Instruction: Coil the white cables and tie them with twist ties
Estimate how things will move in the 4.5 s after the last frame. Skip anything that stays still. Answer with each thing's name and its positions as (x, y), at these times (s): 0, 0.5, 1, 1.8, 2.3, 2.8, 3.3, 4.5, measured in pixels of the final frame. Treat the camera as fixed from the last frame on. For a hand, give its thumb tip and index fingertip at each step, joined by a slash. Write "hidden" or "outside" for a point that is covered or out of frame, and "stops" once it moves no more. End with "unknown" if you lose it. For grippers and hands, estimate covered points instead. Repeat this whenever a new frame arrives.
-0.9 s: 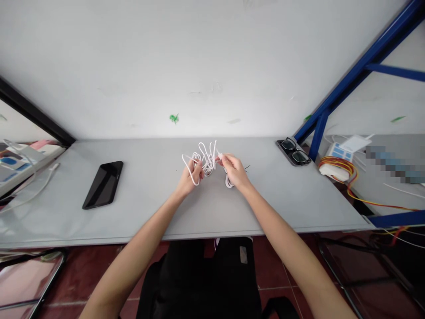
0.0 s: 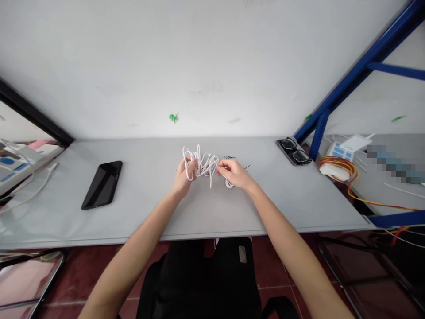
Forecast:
white cable: (202, 165) (210, 158) (218, 158) (211, 147) (213, 151) (208, 154) (210, 159) (213, 166)
left hand: (199, 159)/(194, 165) (189, 155)/(195, 160) (178, 154)/(180, 161) (143, 140)/(150, 144) (125, 141)/(134, 145) (149, 139)/(153, 143) (183, 153)/(184, 152) (198, 160)/(194, 163)
right hand: (216, 168)/(220, 175) (236, 149)/(235, 153) (252, 141)/(250, 146) (279, 133)/(278, 140) (298, 134)/(296, 137) (264, 135)/(263, 138) (236, 148)/(233, 147) (230, 152)/(233, 157)

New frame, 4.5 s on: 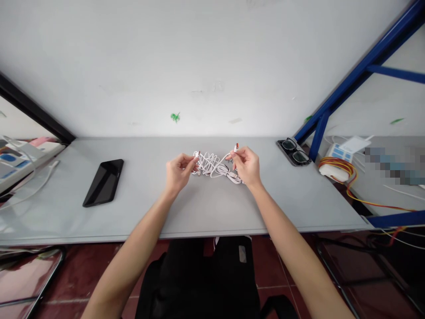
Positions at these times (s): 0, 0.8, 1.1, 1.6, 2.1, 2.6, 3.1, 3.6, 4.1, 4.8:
left hand: (199, 159)/(196, 163) (198, 158)/(192, 163) (196, 157)/(190, 163) (190, 154)/(191, 157) (195, 159)/(188, 158) (189, 157)/(190, 156) (187, 156)/(183, 151) (184, 154)/(186, 164) (195, 166)/(195, 169) (191, 158)/(194, 165)
right hand: (231, 152)/(235, 157) (233, 153)/(237, 158) (233, 152)/(238, 156) (254, 144)/(243, 149) (244, 150)/(244, 144) (237, 154)/(233, 154) (242, 139)/(243, 150) (236, 156)/(234, 154) (232, 161)/(232, 160) (235, 147)/(238, 154)

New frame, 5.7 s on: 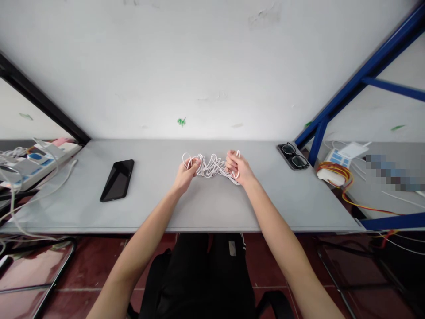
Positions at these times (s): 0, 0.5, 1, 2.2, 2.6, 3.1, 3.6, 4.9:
black twist tie: hidden hidden hidden hidden hidden (233, 159) (234, 146) (216, 168)
left hand: (202, 160)/(199, 166) (201, 158)/(197, 162) (213, 180)/(216, 159) (225, 177)/(215, 182) (219, 172)/(209, 180) (221, 175)/(212, 179) (219, 176)/(211, 179) (214, 162)/(213, 175)
right hand: (227, 154)/(230, 156) (212, 167)/(216, 172) (202, 168)/(207, 166) (210, 163)/(214, 165) (238, 149)/(237, 152) (236, 161)/(236, 163) (237, 148)/(238, 152) (214, 170)/(214, 157)

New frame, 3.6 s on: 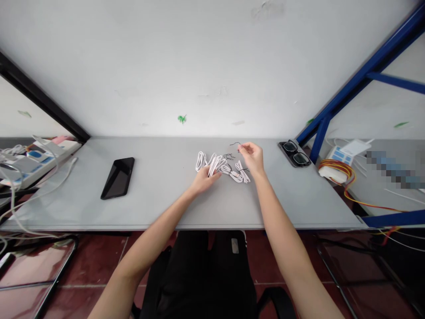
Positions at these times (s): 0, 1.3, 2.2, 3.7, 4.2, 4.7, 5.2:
black twist tie: (236, 144) (217, 165) (212, 167) stops
left hand: (221, 173)/(213, 177) (215, 159)/(214, 172) (214, 160)/(210, 170) (212, 159)/(209, 168) (208, 154)/(206, 166) (213, 161)/(210, 167) (209, 156)/(207, 167)
right hand: (238, 146)/(239, 150) (215, 168)/(215, 154) (211, 167)/(211, 169) (215, 165)/(219, 173) (215, 166)/(214, 167) (215, 165)/(219, 170) (217, 166)/(216, 171)

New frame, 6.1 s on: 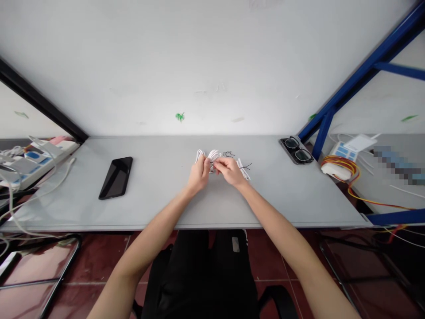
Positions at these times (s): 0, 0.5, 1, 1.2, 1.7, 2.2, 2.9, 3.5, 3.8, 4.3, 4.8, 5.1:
white cable: (212, 159) (213, 160) (221, 161) (225, 169) (228, 174) stops
black twist tie: (212, 163) (213, 165) (220, 160) (225, 168) hidden hidden hidden hidden hidden hidden hidden hidden
left hand: (210, 158)/(207, 166) (209, 154)/(209, 167) (211, 162)/(213, 167) (212, 169)/(212, 166) (213, 170)/(210, 165) (212, 168)/(209, 169) (214, 161)/(211, 165) (215, 161)/(215, 164) (214, 163)/(212, 158) (215, 163)/(214, 165) (212, 161)/(209, 164) (218, 168)/(209, 168)
right hand: (213, 163)/(218, 172) (220, 153)/(216, 161) (223, 152)/(222, 153) (222, 160)/(221, 156) (220, 169)/(218, 164) (221, 170)/(223, 168) (219, 157)/(220, 156) (218, 157)/(218, 157) (216, 160)/(215, 158) (218, 161)/(216, 159) (221, 162)/(218, 156) (222, 159)/(223, 156)

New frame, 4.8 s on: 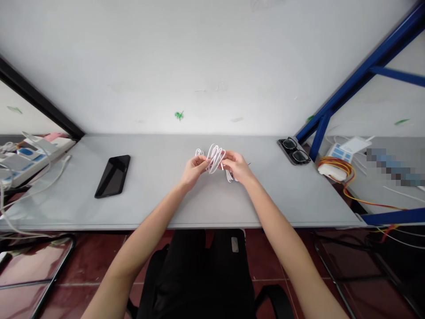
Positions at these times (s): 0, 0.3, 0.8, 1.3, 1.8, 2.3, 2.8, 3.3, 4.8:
white cable: (215, 159) (215, 160) (216, 162) (214, 159) (214, 161) (219, 160) (218, 155) (220, 150) (216, 146)
left hand: (212, 160)/(208, 163) (217, 167)/(209, 168) (215, 168)/(207, 168) (207, 156)/(202, 163) (198, 153)/(200, 160) (202, 156)/(204, 159) (190, 147)/(190, 144) (159, 141)/(159, 142) (141, 136)/(147, 137)
right hand: (221, 162)/(217, 155) (222, 158)/(222, 155) (222, 156)/(223, 159) (228, 152)/(229, 155) (233, 148)/(235, 152) (246, 141)/(245, 147) (252, 140)/(252, 143) (287, 133)/(284, 141) (291, 130)/(283, 137)

